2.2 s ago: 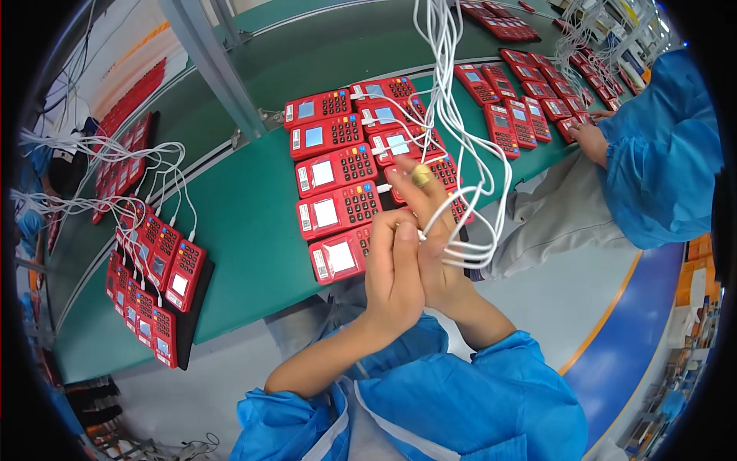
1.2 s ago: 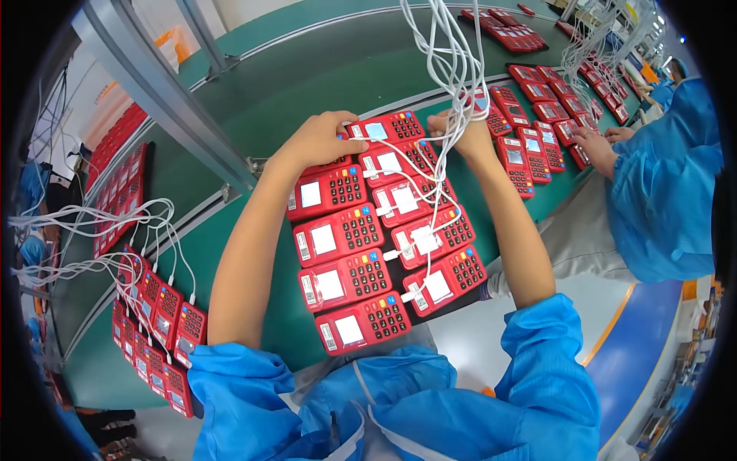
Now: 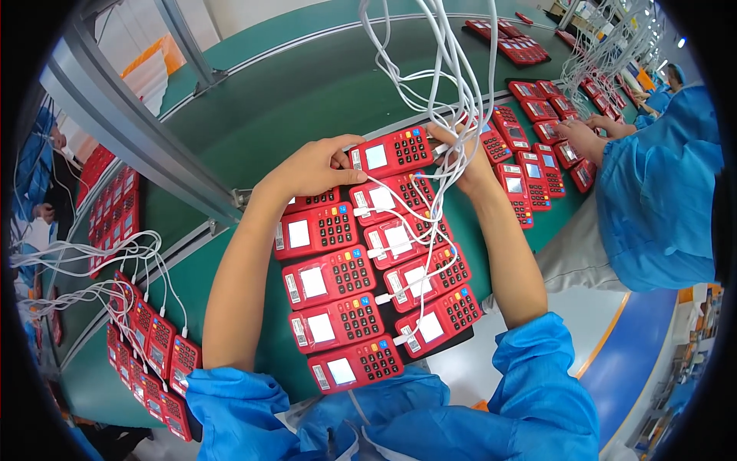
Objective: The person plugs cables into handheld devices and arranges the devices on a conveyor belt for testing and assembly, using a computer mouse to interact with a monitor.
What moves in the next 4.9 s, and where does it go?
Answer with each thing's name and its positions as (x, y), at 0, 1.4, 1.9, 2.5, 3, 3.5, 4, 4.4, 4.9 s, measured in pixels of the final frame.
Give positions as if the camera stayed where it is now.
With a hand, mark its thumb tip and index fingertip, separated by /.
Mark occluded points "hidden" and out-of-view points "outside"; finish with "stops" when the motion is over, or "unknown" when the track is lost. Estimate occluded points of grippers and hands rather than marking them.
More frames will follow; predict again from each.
bundle of white USB cables: (458, 92) (439, 100) (438, 95) (440, 101) (444, 104) (445, 106) (440, 106) (442, 115) (440, 122)
left hand: (363, 180)/(361, 145) (362, 198)/(354, 178) (366, 208)/(366, 178) (368, 213)/(366, 177) (365, 213)/(363, 176) (365, 213)/(360, 178) (367, 213)/(362, 178) (369, 210)/(357, 181) (377, 257)/(370, 219)
right hand: (429, 123)/(432, 133) (433, 166)/(432, 167) (435, 157)/(429, 162) (446, 153)/(438, 158) (444, 149)/(438, 154) (442, 147)/(436, 150) (439, 145)/(432, 151) (461, 184)/(457, 195) (455, 197)/(454, 207)

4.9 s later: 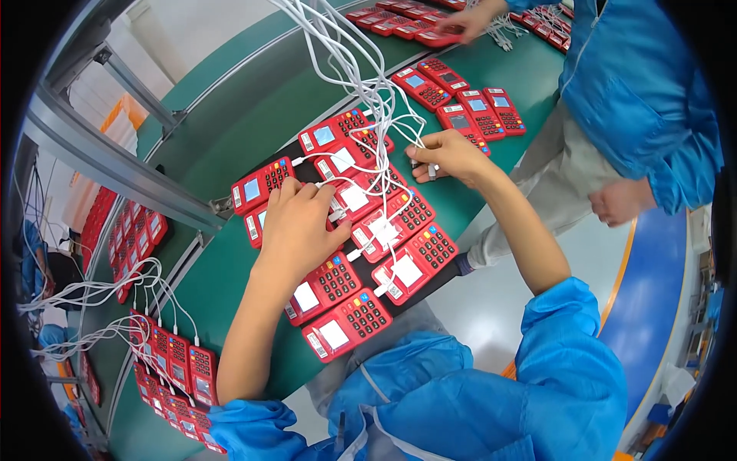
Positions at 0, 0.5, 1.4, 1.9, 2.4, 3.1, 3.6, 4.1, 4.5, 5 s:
left hand: (344, 222)/(329, 190) (355, 216)/(334, 181) (359, 214)/(334, 180) (363, 209)/(336, 182) (363, 207)/(334, 189) (375, 259)/(349, 228) (373, 258)/(352, 226) (381, 266)/(352, 237) (401, 294)/(375, 259) (401, 294)/(373, 259)
right hand: (406, 152)/(410, 161) (401, 135)/(396, 146) (404, 131)/(400, 140) (400, 127)/(397, 136) (435, 152)/(437, 170) (423, 172)/(431, 181) (425, 169)/(428, 181) (438, 183)/(447, 189) (444, 206)/(446, 214) (451, 208)/(448, 221)

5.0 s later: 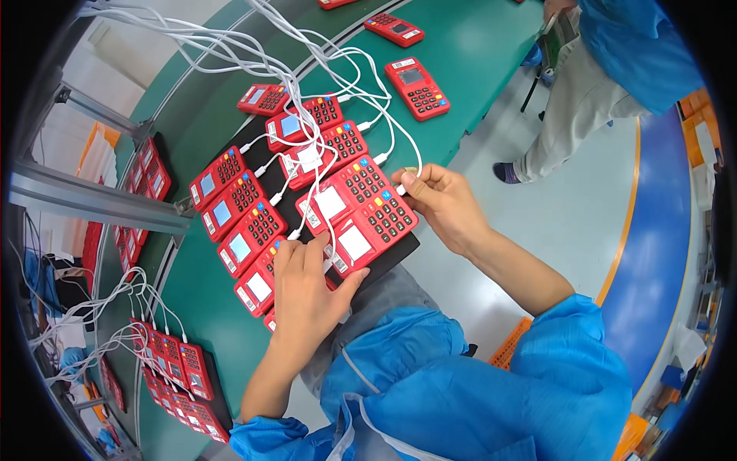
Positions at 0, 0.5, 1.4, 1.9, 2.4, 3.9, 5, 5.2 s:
left hand: (360, 273)/(324, 238) (365, 276)/(331, 245) (252, 349)/(248, 347) stops
right hand: (406, 172)/(406, 186) outside unknown

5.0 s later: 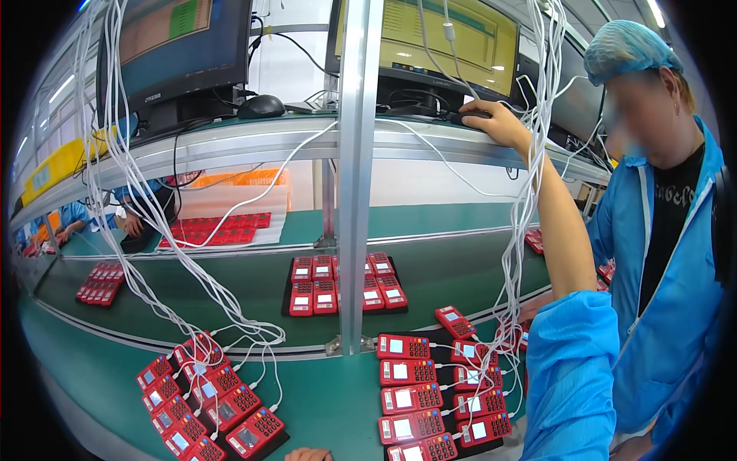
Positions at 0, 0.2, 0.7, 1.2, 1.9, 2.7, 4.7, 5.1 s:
left hand: (328, 458)/(325, 454) (328, 458)/(326, 455) (327, 458)/(325, 455) (326, 458)/(324, 454) (326, 458)/(324, 454) (327, 458)/(324, 456) (344, 450)/(339, 445) (344, 455)/(340, 450)

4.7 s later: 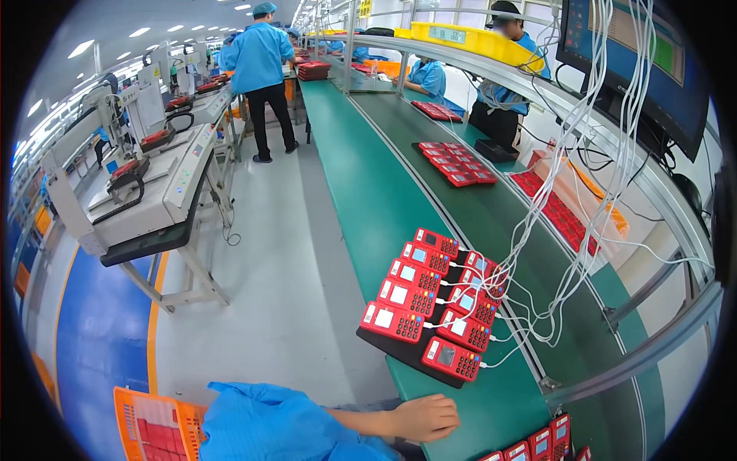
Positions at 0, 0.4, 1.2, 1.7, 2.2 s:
left hand: (451, 429)/(455, 424) (442, 430)/(448, 426) (438, 419)/(443, 416) stops

